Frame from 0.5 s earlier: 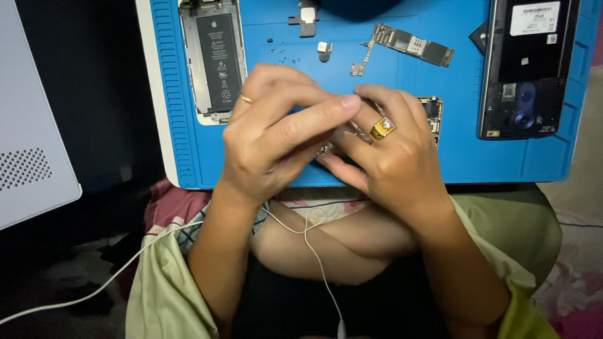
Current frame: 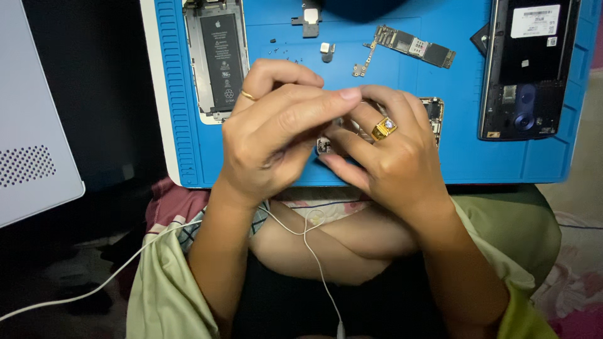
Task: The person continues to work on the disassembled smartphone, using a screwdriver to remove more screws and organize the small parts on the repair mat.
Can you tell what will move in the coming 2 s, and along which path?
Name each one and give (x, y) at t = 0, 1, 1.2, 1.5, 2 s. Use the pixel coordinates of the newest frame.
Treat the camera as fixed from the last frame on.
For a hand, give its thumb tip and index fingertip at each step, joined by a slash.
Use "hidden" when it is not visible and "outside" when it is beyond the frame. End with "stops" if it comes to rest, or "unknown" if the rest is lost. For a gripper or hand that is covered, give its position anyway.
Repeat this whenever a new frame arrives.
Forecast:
metal precision screwdriver: (300, 140) (301, 139) (302, 138) (327, 116) (272, 75)
left hand: (326, 111)/(349, 99) (341, 115)/(349, 95) (326, 112)/(352, 100) (327, 113)/(341, 91) (268, 95)/(319, 91)
right hand: (320, 148)/(331, 131) (320, 145)/(330, 123) (320, 146)/(329, 131) (320, 146)/(326, 128) (421, 70)/(443, 41)

